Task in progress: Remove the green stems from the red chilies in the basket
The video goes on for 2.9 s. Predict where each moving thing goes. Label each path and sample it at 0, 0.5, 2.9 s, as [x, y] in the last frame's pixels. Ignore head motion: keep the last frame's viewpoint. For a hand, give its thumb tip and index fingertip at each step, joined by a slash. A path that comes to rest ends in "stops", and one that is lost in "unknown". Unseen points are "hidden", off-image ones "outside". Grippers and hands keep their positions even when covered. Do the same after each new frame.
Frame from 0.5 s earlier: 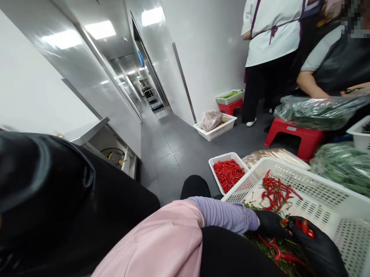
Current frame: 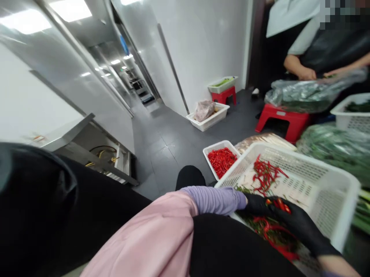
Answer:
bunch of red chilies: [280, 205] [324, 216] [298, 215]
left hand: [279, 219]/[276, 218] [285, 209]/[274, 210] [273, 193]/[258, 196]
right hand: [269, 204]/[268, 203] [315, 198]/[317, 200] [281, 201]/[283, 202]

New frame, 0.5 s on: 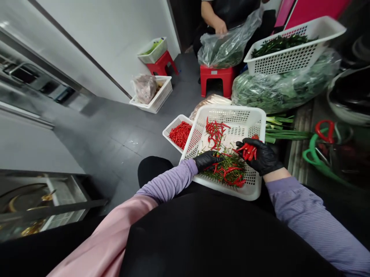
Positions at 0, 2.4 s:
bunch of red chilies: [249, 151] [236, 159]
left hand: [228, 159]/[222, 162] [217, 151]/[209, 159]
right hand: [242, 141]/[244, 142] [223, 155]/[226, 154]

